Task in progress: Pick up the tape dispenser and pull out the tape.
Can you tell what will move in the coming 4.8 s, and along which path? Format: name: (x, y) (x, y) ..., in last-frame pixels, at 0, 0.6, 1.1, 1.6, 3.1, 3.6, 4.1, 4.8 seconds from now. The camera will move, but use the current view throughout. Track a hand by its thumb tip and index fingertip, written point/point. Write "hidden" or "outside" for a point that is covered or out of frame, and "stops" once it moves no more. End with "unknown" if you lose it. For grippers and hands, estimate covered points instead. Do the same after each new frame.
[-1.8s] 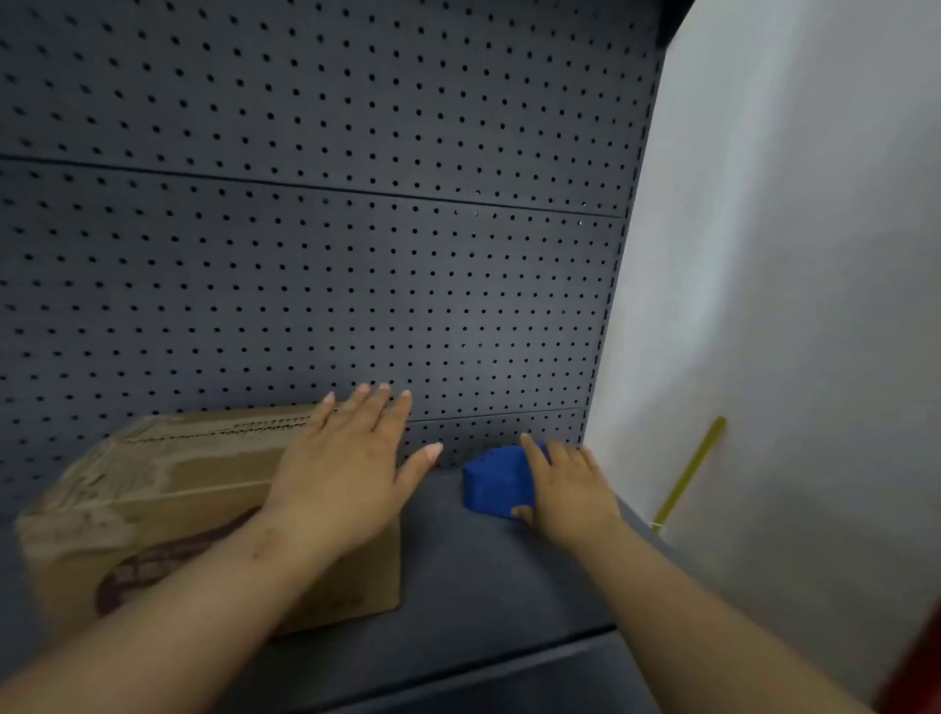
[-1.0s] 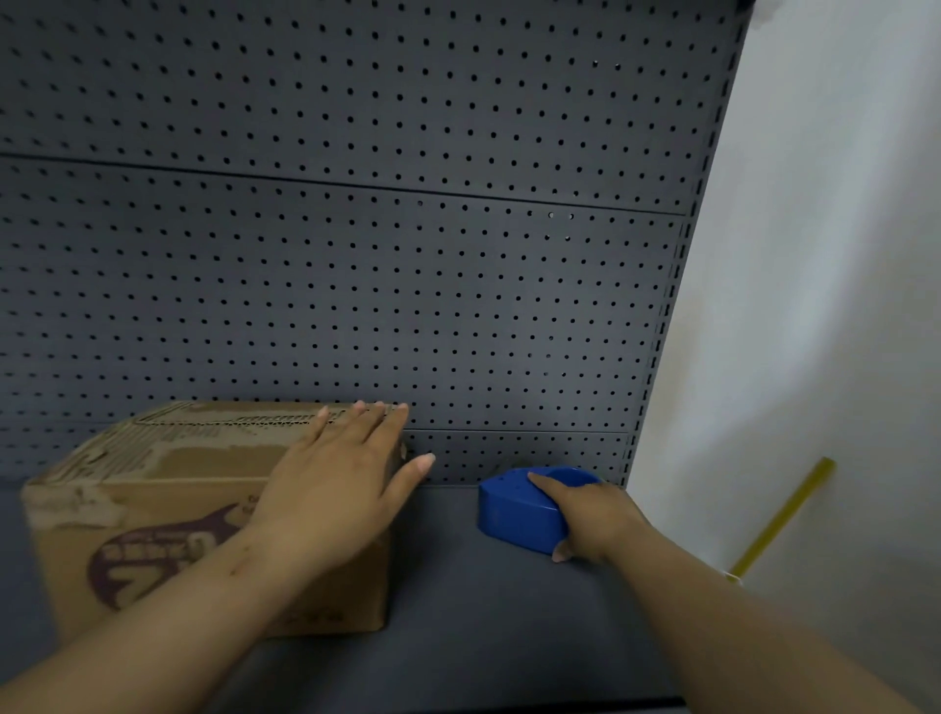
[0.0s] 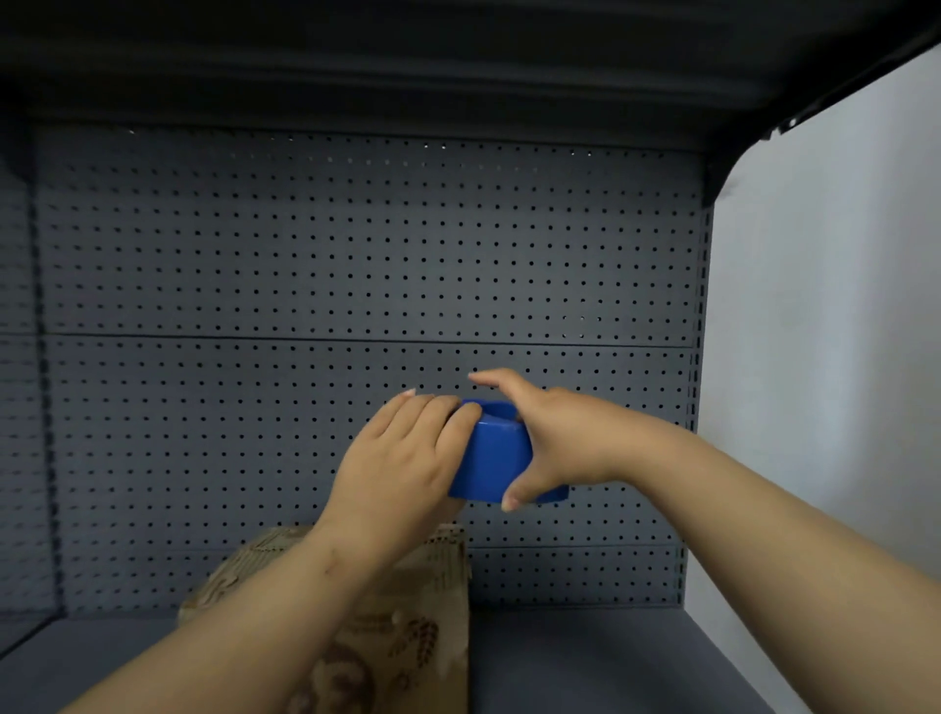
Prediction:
blue tape dispenser with tape roll: (497, 453) (414, 421) (385, 409) (351, 424) (321, 460) (374, 426) (398, 442) (373, 464)
left hand: (459, 480)/(459, 411) (393, 454)/(392, 376) (292, 368)/(349, 402) (304, 389)/(342, 411) unknown
right hand: (500, 506)/(466, 369) (448, 462)/(418, 353) (436, 452)/(404, 353) (400, 465)/(368, 363) (349, 481)/(342, 367) (405, 468)/(392, 370) (434, 485)/(412, 383) (408, 504)/(381, 413)

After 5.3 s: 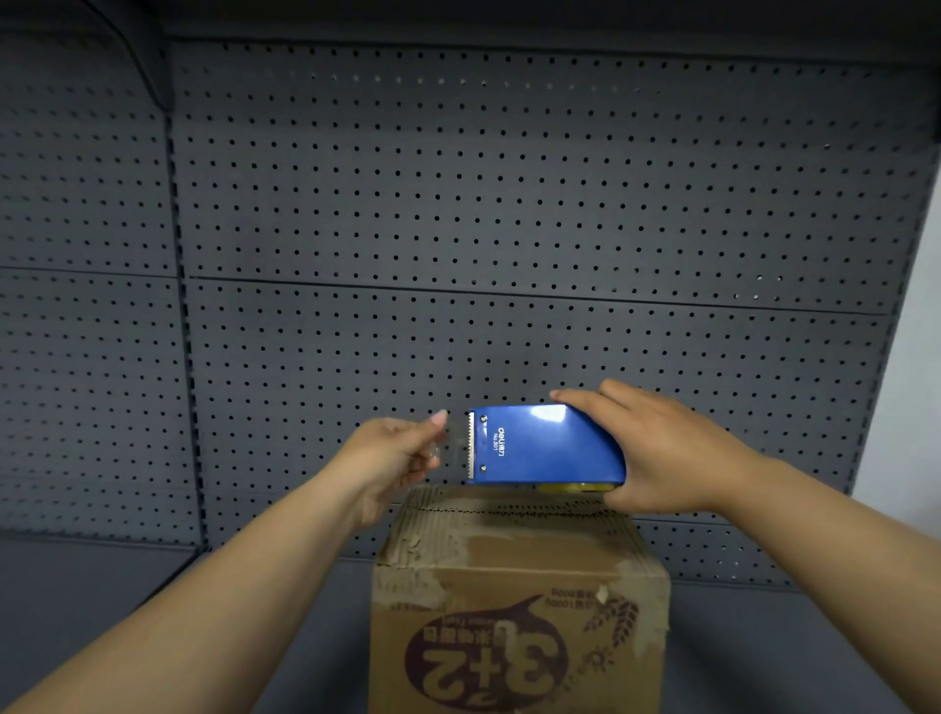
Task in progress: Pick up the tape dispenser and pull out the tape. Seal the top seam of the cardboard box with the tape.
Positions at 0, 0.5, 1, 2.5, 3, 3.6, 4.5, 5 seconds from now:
blue tape dispenser with tape roll: (547, 446) (545, 443) (555, 423) (518, 470) (523, 477) (591, 471) (679, 507) (668, 512)
left hand: (444, 415)/(443, 442) (418, 426)/(418, 433) (387, 396)/(391, 408) (411, 472)/(419, 453) (455, 529)/(462, 499) (462, 531)/(465, 492) (521, 508)/(485, 499) (574, 521)/(569, 496)
right hand: (592, 485)/(544, 385) (586, 493)/(547, 392) (588, 487)/(559, 369) (552, 487)/(490, 410) (561, 508)/(492, 439) (638, 497)/(575, 427) (719, 521)/(650, 459) (694, 517)/(627, 461)

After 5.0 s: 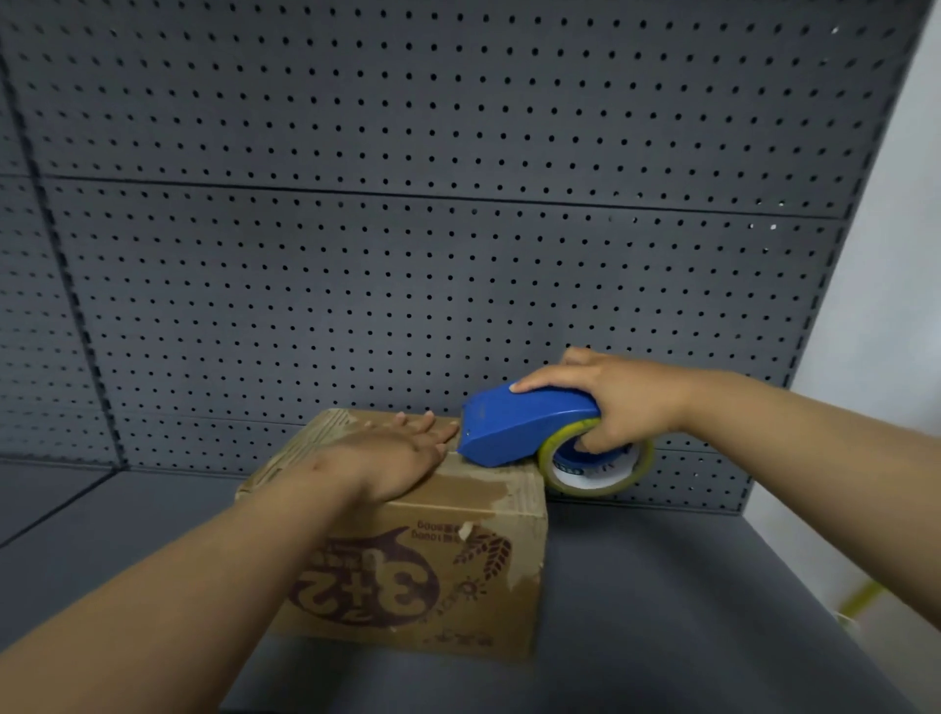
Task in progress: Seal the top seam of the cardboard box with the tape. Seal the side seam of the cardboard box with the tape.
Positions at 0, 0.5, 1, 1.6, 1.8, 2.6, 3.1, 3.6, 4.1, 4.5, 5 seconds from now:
blue tape dispenser with tape roll: (543, 430) (592, 440) (663, 458) (646, 474) (640, 479) (639, 478) (711, 579) (630, 362) (569, 304) (359, 244) (160, 188)
left hand: (448, 439)/(458, 416) (442, 445)/(454, 419) (443, 444)/(455, 420) (445, 443)/(457, 418) (446, 443)/(458, 419) (447, 444)/(459, 420) (449, 441)/(462, 419) (551, 470)/(567, 451) (511, 376)/(518, 384) (383, 273)/(398, 309) (268, 211)/(256, 194)
right hand: (570, 435)/(504, 377) (634, 473)/(577, 388) (699, 500)/(648, 409) (691, 492)/(599, 436) (684, 486)/(591, 439) (690, 490)/(594, 439) (741, 585)/(639, 539) (641, 395)/(619, 307) (587, 354)/(575, 245) (394, 317)/(354, 170) (178, 285)/(153, 99)

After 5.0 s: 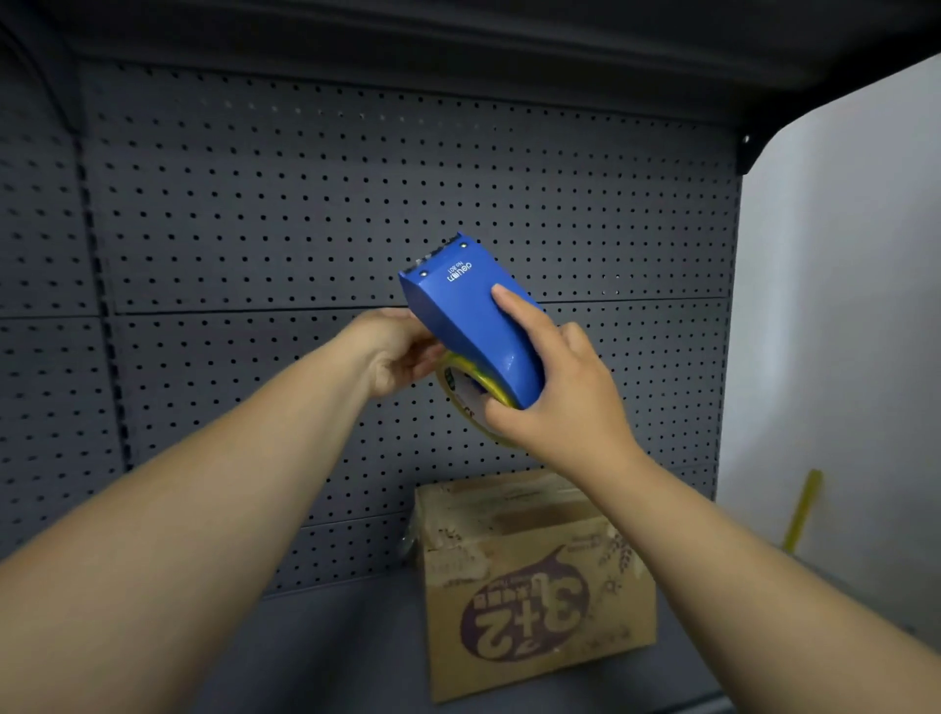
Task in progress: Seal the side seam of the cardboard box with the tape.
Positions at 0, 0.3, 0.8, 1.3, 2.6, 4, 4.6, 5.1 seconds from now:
blue tape dispenser with tape roll: (476, 328) (485, 370) (514, 428) (410, 463) (373, 549) (395, 603) (416, 697) (422, 681)
left hand: (436, 330)/(446, 321) (426, 287)/(427, 287) (422, 222)/(415, 229) (352, 218)/(347, 232) (437, 471)/(436, 481) (411, 507)/(473, 497) (441, 508)/(471, 497) (497, 555)/(471, 494)
right hand: (469, 388)/(494, 280) (485, 456)/(493, 323) (502, 590)/(516, 354) (405, 618)/(398, 377) (362, 605)/(381, 490) (389, 689)/(392, 547) outside/(417, 621) outside/(430, 591)

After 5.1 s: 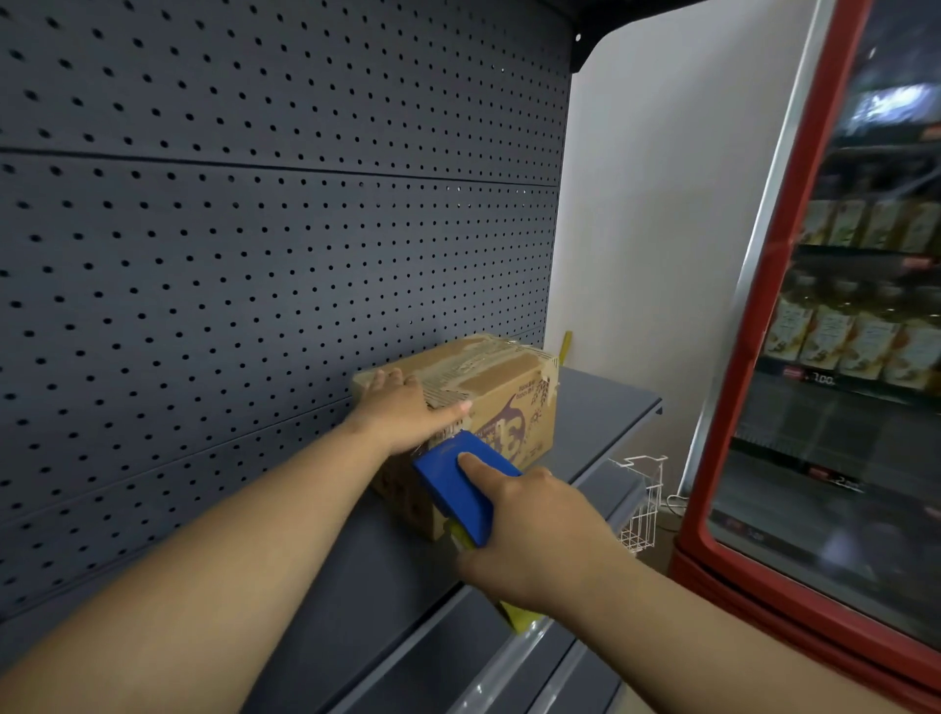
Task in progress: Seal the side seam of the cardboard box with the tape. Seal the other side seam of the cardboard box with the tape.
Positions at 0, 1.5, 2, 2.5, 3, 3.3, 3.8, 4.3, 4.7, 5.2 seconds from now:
blue tape dispenser with tape roll: (479, 498) (488, 491) (508, 395) (491, 340) (531, 272) (577, 247) (591, 256) (601, 263) (606, 281) (607, 314)
left hand: (470, 405)/(411, 369) (467, 403)/(409, 370) (459, 420)/(446, 379) (453, 402)/(449, 391) (429, 245)/(418, 259) (516, 258)/(530, 301) (505, 273)/(516, 266) (531, 239)/(537, 235) (515, 236)/(515, 244) (482, 270)/(478, 284)
right hand: (456, 539)/(455, 437) (478, 523)/(474, 474) (495, 426)/(502, 336) (476, 373)/(497, 286) (521, 317)/(539, 229) (577, 297)/(587, 209) (584, 305)/(604, 222) (597, 303)/(603, 225) (602, 322)/(607, 244) (603, 348)/(596, 275)

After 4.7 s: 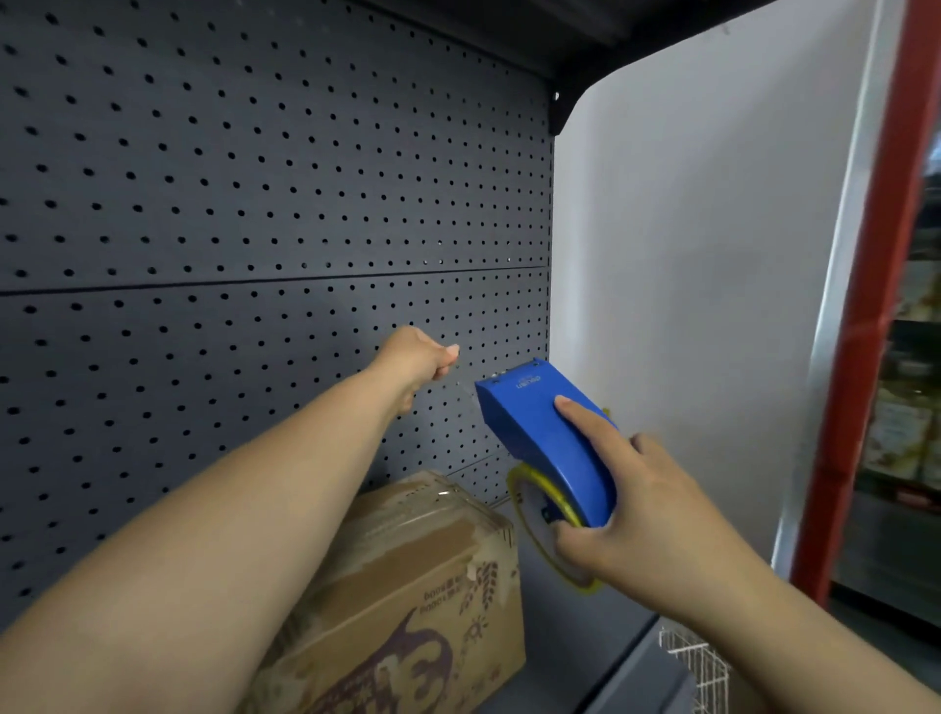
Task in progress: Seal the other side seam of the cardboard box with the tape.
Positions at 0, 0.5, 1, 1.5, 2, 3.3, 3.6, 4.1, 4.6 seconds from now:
blue tape dispenser with tape roll: (550, 450) (551, 513) (548, 546) (561, 552) (572, 550) (616, 630) (631, 627) (620, 640) (644, 688)
left hand: (455, 347)/(449, 361) (422, 387)/(416, 408) (427, 464)/(410, 474) (469, 464)/(464, 477) (454, 474)/(453, 472) (539, 513)/(508, 525) (525, 518)/(498, 565) (525, 515)/(491, 524) (522, 513)/(491, 510)
right hand: (546, 523)/(549, 386) (546, 581)/(533, 440) (541, 590)/(529, 466) (556, 597)/(541, 480) (576, 602)/(551, 480) (617, 687)/(573, 550) (646, 702)/(592, 550) (624, 697)/(572, 559) outside/(578, 642)

